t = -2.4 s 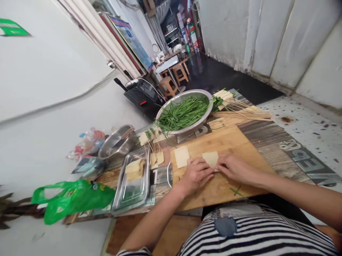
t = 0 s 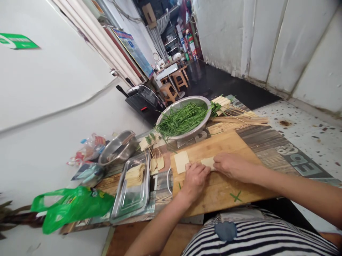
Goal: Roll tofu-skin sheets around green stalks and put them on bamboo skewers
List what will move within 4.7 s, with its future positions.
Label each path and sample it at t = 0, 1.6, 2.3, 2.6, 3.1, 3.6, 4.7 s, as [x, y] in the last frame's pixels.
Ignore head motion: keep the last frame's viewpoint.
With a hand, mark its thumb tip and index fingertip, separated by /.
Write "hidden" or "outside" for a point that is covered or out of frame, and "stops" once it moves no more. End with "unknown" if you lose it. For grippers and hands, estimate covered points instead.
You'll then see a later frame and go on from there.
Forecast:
tofu-skin sheet wrapped around greens: [208, 164] [211, 157] [212, 156] [212, 155] [212, 155] [213, 155] [223, 134]
bamboo skewer: hidden hidden [210, 127] [230, 159] [232, 167] [230, 167] [235, 138]
left hand: [209, 171]/[211, 169] [210, 159]/[210, 158] [212, 158]/[210, 159] [212, 158]/[211, 160] [212, 158]/[211, 161] [213, 157]/[212, 161] [224, 139]/[222, 141]

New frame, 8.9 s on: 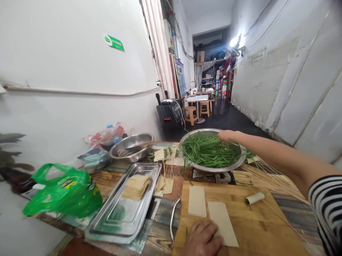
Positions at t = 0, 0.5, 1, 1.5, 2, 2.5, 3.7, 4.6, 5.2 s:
tofu-skin sheet: [222, 223] [222, 223] [222, 223] [222, 223] [222, 223] [222, 223] [222, 223] [217, 213] [217, 212]
small bunch of green stalks: [222, 141] [220, 139] [221, 137] [222, 144] [222, 147] [212, 160] [212, 215] [222, 228] [222, 226]
left hand: outside/[222, 239] [208, 157]/[211, 150] [215, 134]/[218, 140] [224, 139]/[223, 145] [232, 142]/[232, 146] [227, 149]/[227, 155] [233, 211]/[235, 209] [221, 231]/[224, 231] [219, 231]/[220, 228]
right hand: [217, 142]/[220, 141] [221, 139]/[223, 139] [220, 142]/[231, 143] [218, 144]/[223, 148] [227, 141]/[225, 141] [231, 138]/[231, 139] [230, 208]/[220, 198] [229, 233]/[223, 233] [228, 238]/[226, 235]

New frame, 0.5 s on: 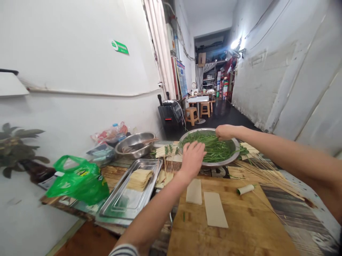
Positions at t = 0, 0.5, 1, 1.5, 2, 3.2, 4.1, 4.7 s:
tofu-skin sheet: [215, 209] [215, 209] [215, 209] [215, 209] [215, 209] [215, 209] [212, 203] [211, 202]
small bunch of green stalks: [216, 138] [216, 135] [217, 142] [216, 144] [208, 155] [206, 201] [216, 214] [215, 214]
left hand: [204, 153]/[207, 147] [211, 132]/[215, 138] [219, 137]/[219, 143] [225, 139]/[225, 142] [222, 146]/[221, 151] [224, 197]/[226, 196] [214, 217]/[217, 218] [213, 216]/[214, 215]
right hand: [218, 138]/[219, 138] [215, 139]/[225, 140] [213, 141]/[218, 145] [221, 138]/[220, 138] [225, 136]/[225, 137] [221, 195]/[214, 187] [221, 218]/[216, 219] [220, 223]/[219, 221]

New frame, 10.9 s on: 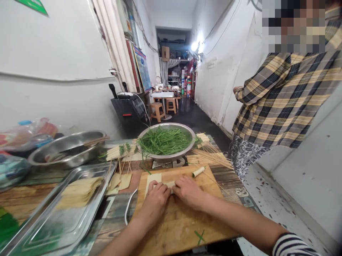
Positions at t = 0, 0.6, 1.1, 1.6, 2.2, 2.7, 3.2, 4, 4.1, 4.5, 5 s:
tofu-skin sheet wrapped around greens: [198, 171] [198, 171] [198, 171] [198, 171] [183, 197] [184, 195] [184, 194] [178, 190] [177, 189] [177, 184] [194, 166]
bamboo skewer: [211, 178] [211, 178] [211, 178] [208, 177] [191, 197] [191, 196] [191, 196] [185, 191] [184, 190] [182, 187] [203, 170]
tofu-skin sheet: [170, 186] [173, 183] [173, 180] [173, 179] [173, 181] [174, 179] [174, 179] [174, 179] [174, 179] [174, 179] [192, 163]
left hand: [168, 192]/[170, 196] [169, 187]/[169, 190] [172, 184]/[170, 185] [173, 181]/[170, 183] [172, 184]/[170, 185] [172, 183]/[173, 184] [171, 182]/[172, 186] [171, 183]/[174, 187] [172, 183]/[174, 187] [176, 189]/[174, 185] [192, 172]/[191, 167]
right hand: [173, 192]/[176, 192] [176, 183]/[178, 187] [177, 180]/[178, 179] [209, 175]/[210, 179] [198, 200]/[198, 204] [198, 198]/[198, 202] [198, 199]/[198, 204] [193, 191]/[192, 197] [192, 190]/[190, 197] [187, 188]/[187, 193] [205, 173]/[204, 177]

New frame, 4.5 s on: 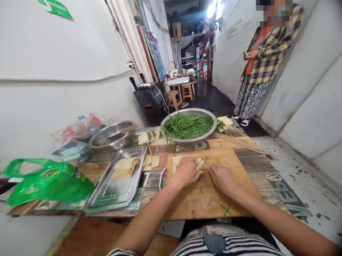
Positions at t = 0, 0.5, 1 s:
tofu-skin sheet wrapped around greens: [200, 165] [217, 150] [222, 155]
bamboo skewer: [206, 167] [226, 152] [231, 157]
tofu-skin sheet: [198, 161] [214, 147] [220, 152]
left hand: [199, 169]/[197, 166] [215, 155]/[214, 150] [222, 161]/[220, 150]
right hand: [211, 169]/[210, 173] [229, 156]/[228, 160] [235, 159]/[233, 162]

